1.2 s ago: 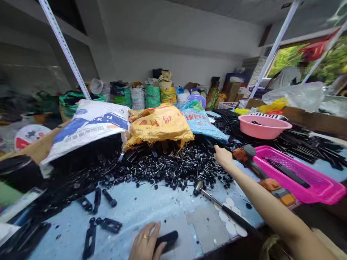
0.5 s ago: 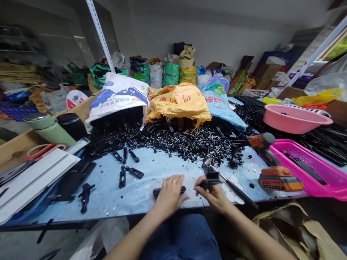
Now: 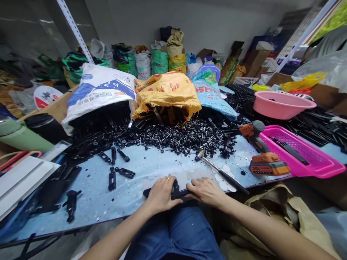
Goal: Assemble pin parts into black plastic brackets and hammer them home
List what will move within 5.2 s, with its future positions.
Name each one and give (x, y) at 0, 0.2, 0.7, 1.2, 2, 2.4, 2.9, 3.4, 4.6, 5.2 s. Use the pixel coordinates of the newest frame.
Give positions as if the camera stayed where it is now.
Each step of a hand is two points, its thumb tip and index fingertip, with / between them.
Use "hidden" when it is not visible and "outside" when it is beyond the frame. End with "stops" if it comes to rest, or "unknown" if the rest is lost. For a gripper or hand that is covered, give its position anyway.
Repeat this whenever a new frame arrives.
black plastic channel bracket: (160, 192) (160, 192) (168, 184) (165, 185) (166, 186) (166, 186) (166, 187) (167, 188) (187, 235) (152, 156)
long black plastic arm: (183, 193) (182, 191) (185, 186) (184, 187) (186, 187) (186, 187) (188, 185) (191, 186) hidden hidden
left hand: (182, 202)/(177, 183) (177, 197)/(176, 186) (166, 189)/(166, 175) (163, 155)/(163, 151) (152, 184)/(151, 188) (150, 185)/(149, 181) (179, 194)/(177, 178) (178, 194)/(178, 179) (180, 247)/(191, 213) (169, 162)/(165, 150)
right hand: (186, 196)/(190, 189) (186, 194)/(188, 187) (187, 189)/(189, 184) (186, 191)/(189, 185) (189, 166)/(188, 165) (184, 172)/(181, 170) (184, 177)/(179, 175) (183, 186)/(176, 181) unknown

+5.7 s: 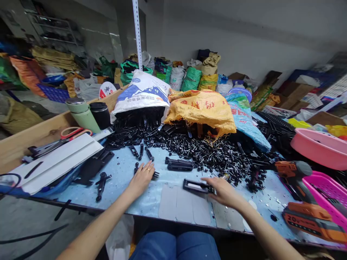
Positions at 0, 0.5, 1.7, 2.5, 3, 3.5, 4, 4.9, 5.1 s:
black plastic channel bracket: (197, 188) (186, 181) (191, 182) (184, 193) (185, 198) (175, 195) (175, 195) (184, 192) (184, 192)
short black plastic link: (152, 174) (178, 183) (186, 182) hidden hidden hidden hidden (178, 201) (178, 201)
long black plastic arm: hidden hidden hidden hidden hidden (206, 210) (206, 204) (213, 204) (213, 204)
left hand: (147, 175)/(156, 171) (179, 185)/(182, 179) (186, 187)/(189, 175) (179, 187)/(184, 174) (178, 193)/(189, 187) (193, 200)/(195, 192) (196, 208)/(194, 195) (185, 155)/(185, 153) (191, 156)/(189, 153)
right hand: (207, 187)/(200, 174) (188, 191)/(186, 177) (191, 189)/(188, 172) (207, 167)/(205, 157) (236, 140)/(240, 139) (208, 218)/(211, 212) (205, 210)/(208, 205) (203, 166)/(201, 163) (208, 173)/(204, 168)

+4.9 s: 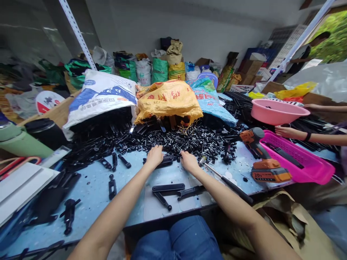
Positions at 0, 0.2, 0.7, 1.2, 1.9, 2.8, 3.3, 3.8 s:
black plastic channel bracket: (169, 188) (169, 188) (168, 189) (169, 189) (172, 187) (168, 186) (165, 186) (156, 171)
left hand: (163, 153)/(163, 151) (169, 152)/(167, 150) (156, 153)/(158, 153) (153, 186)/(156, 182) (175, 196)/(173, 180) unknown
right hand: (182, 159)/(180, 156) (187, 163)/(183, 160) (183, 182)/(185, 182) (184, 193)/(181, 187) (187, 199)/(182, 184) outside (161, 133)/(162, 127) (165, 139)/(165, 143)

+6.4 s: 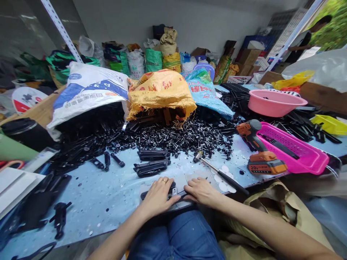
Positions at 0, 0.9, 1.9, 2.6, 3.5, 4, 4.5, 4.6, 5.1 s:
black plastic channel bracket: (158, 191) (169, 188) (166, 188) (166, 190) (168, 190) (163, 225) (174, 224) (172, 205) (173, 191)
long black plastic arm: (184, 194) (191, 195) (191, 195) (191, 195) (187, 195) (185, 223) hidden hidden hidden
left hand: (178, 197)/(175, 183) (183, 154)/(184, 155) (154, 182)/(153, 181) (159, 199)/(160, 201) (173, 196)/(172, 182) (163, 213)/(163, 215) unknown
right hand: (184, 198)/(188, 192) (191, 171)/(191, 169) (183, 183)/(180, 184) (153, 200)/(148, 187) (188, 197)/(193, 184) (194, 231)/(198, 212) (172, 200)/(164, 184) (164, 175)/(159, 163) (163, 127)/(164, 124)

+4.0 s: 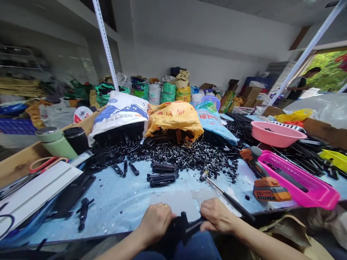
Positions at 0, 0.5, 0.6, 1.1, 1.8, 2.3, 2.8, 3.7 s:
black plastic channel bracket: (175, 225) (185, 228) (184, 210) (182, 206) (165, 186) stops
black plastic channel bracket: hidden hidden hidden hidden (181, 150) (184, 213) (184, 198) (181, 199)
short black plastic link: (134, 169) (134, 169) (134, 169) (134, 169) (134, 170) (143, 180) (172, 188) (170, 193)
right hand: (202, 236)/(204, 225) (181, 208)/(175, 192) (175, 185)/(172, 174) (176, 145)/(177, 142) (185, 157)/(184, 150) (186, 217)/(181, 206) (180, 186)/(176, 177) (178, 191)/(174, 178)

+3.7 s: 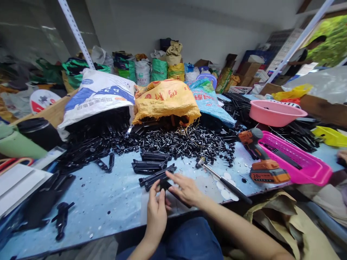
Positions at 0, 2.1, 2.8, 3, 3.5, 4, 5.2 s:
black plastic channel bracket: (175, 192) (174, 196) (163, 193) (167, 197) (163, 199) (163, 199) (167, 197)
long black plastic arm: hidden hidden (189, 194) (193, 204) (187, 205) (186, 200) (197, 189)
left hand: (160, 191)/(158, 179) (170, 199)/(174, 190) (176, 189)/(174, 183) (184, 198)/(180, 182) (188, 213)/(180, 194) (188, 209)/(180, 195) (175, 192)/(178, 188)
right hand: (170, 184)/(166, 170) (203, 123)/(205, 122) (191, 214)/(187, 202) (194, 209)/(195, 200) (190, 208)/(195, 201) (191, 202)/(195, 195) (181, 190)/(181, 191)

